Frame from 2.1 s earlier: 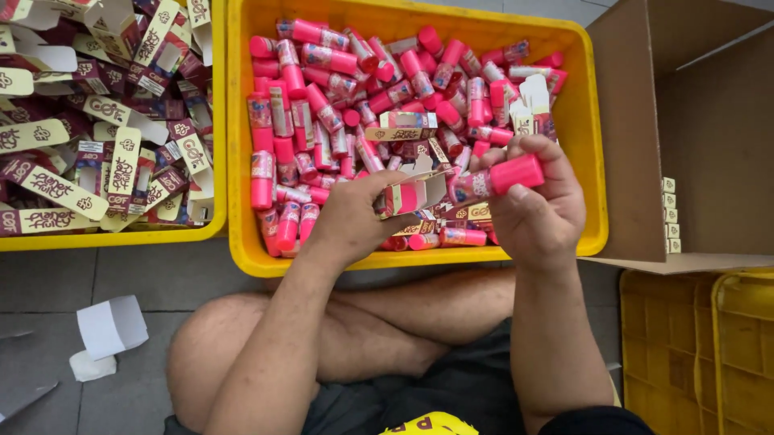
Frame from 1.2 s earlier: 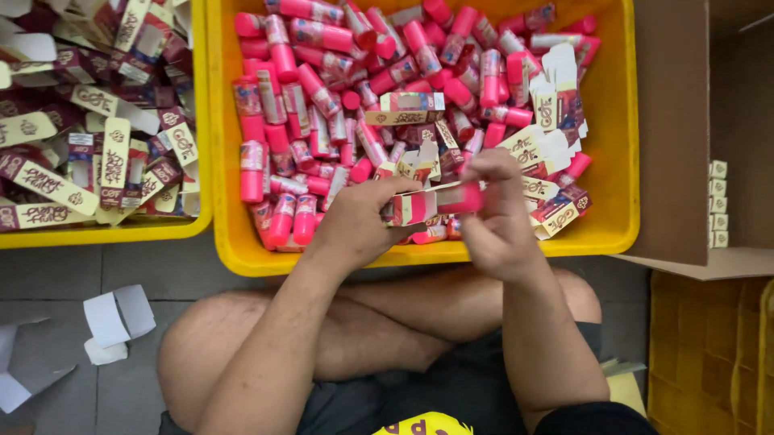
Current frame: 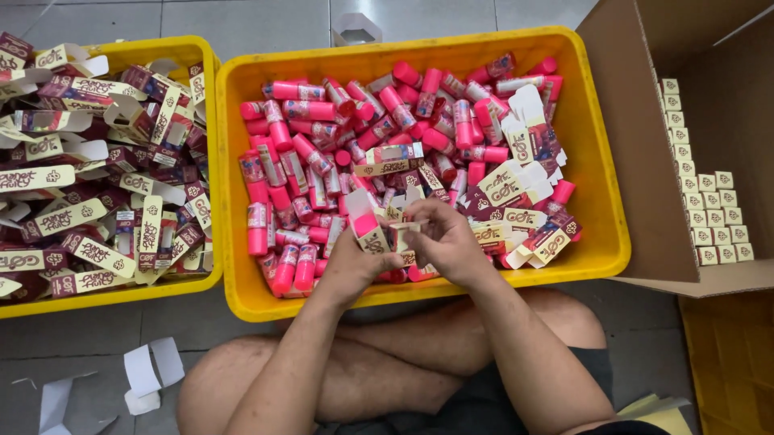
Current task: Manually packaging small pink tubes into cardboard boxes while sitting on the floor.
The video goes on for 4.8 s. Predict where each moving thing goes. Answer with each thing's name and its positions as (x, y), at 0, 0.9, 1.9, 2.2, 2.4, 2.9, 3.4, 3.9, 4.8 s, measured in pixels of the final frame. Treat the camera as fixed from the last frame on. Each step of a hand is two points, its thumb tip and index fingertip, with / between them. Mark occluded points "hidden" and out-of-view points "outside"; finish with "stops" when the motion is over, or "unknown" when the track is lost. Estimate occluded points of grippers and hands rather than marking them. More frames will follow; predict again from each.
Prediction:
cream and maroon carton: (369, 232) (365, 227) (397, 240) (398, 243) (400, 245) (396, 243) (414, 263) (418, 260) (709, 167)
cream and maroon carton: (404, 242) (398, 227) (418, 252) (431, 252) (430, 250) (421, 256) (441, 247) (438, 251) hidden
left hand: (414, 265)/(391, 228) (399, 245)/(382, 230) (390, 243)/(413, 229) (395, 235)/(413, 228) (412, 273)/(410, 228) (424, 286)/(412, 230) (434, 266)/(430, 232) (432, 250)/(424, 225) (443, 259)/(440, 236)
right hand: (407, 240)/(405, 215) (397, 247)/(386, 231) (408, 245)/(398, 234) (407, 257)/(399, 235) (398, 262)/(396, 243) (405, 261)/(389, 246) (462, 236)/(428, 221) (419, 278)/(418, 223) (709, 162)/(707, 157)

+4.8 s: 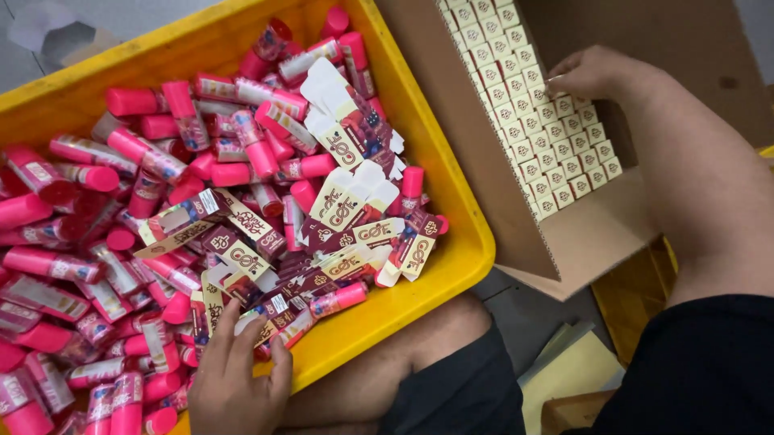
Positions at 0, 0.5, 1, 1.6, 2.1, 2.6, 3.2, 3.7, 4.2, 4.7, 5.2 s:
cream and maroon carton: hidden hidden hidden (17, 364) (76, 414) outside outside (107, 406) (126, 399) (113, 425) (132, 427)
cream and maroon carton: hidden hidden hidden (203, 309) (115, 375) outside outside (112, 381) (137, 376) (133, 400) (151, 406)
pink tube: hidden hidden hidden hidden hidden hidden hidden outside outside (119, 421) (139, 422)
left hand: (272, 344)/(255, 322) (267, 345)/(248, 321) (102, 368)/(82, 340) (45, 385)/(22, 345) outside/(79, 385) outside outside (152, 409)/(92, 378) (163, 401)/(108, 373) (152, 425)/(95, 399) (167, 434)/(123, 406)
right hand: (556, 89)/(556, 80) (529, 45)/(539, 20) (230, 276)/(245, 241) (184, 331)/(215, 272) (136, 405)/(87, 365) (168, 306)/(146, 299) (151, 332)/(145, 318) outside outside outside outside

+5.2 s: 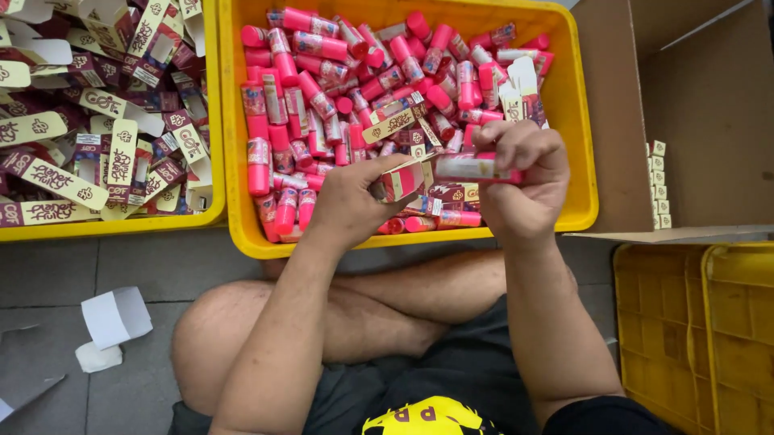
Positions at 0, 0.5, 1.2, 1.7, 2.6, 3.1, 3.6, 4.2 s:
cream and maroon carton: (399, 184) (394, 185) (371, 190) (373, 186) (395, 196) (399, 195) (394, 198) (406, 208)
cream and maroon carton: (426, 170) (433, 174) (419, 180) (417, 172) (429, 183) (437, 183) (437, 185) (446, 177)
pink tube: (406, 181) (402, 179) (385, 173) (386, 169) hidden hidden hidden hidden
pink tube: (478, 168) (434, 175) hidden hidden hidden hidden hidden hidden
left hand: (412, 201)/(412, 161) (415, 205)/(407, 163) (413, 200)/(398, 173) (410, 198)/(391, 185) (413, 190)/(416, 176) (408, 179)/(418, 176) (432, 222)/(414, 171) (435, 205)/(430, 166)
right hand: (480, 180)/(524, 169) (451, 165)/(431, 153) (416, 175)/(413, 163) (421, 175)/(419, 164) (425, 180)/(403, 177) (419, 196)/(409, 171) (416, 186)/(416, 178) (462, 175)/(432, 154)

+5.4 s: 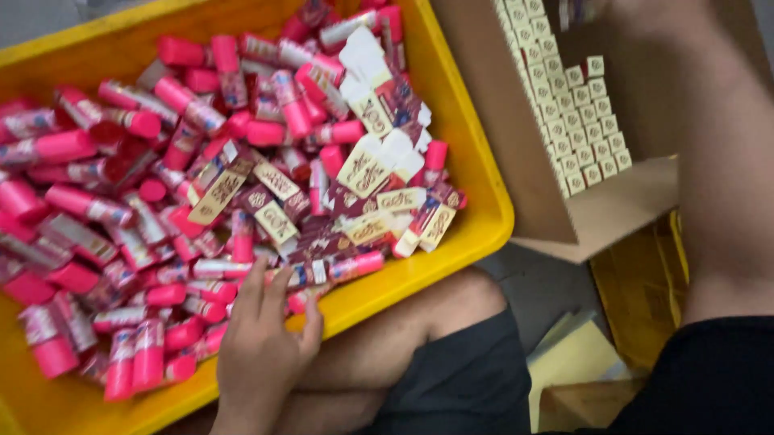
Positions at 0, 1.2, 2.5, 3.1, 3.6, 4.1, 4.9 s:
cream and maroon carton: (219, 185) (219, 185) (159, 241) (224, 252) (174, 264) (110, 247) (110, 240)
cream and maroon carton: (271, 217) (271, 217) (227, 231) (235, 248) (146, 265) (62, 254) (69, 248)
left hand: (306, 304)/(284, 269) (285, 288)/(274, 271) (145, 320)/(107, 270) (210, 316)/(187, 272) (154, 320)/(132, 293) (88, 305)/(67, 292) (95, 292)/(77, 280)

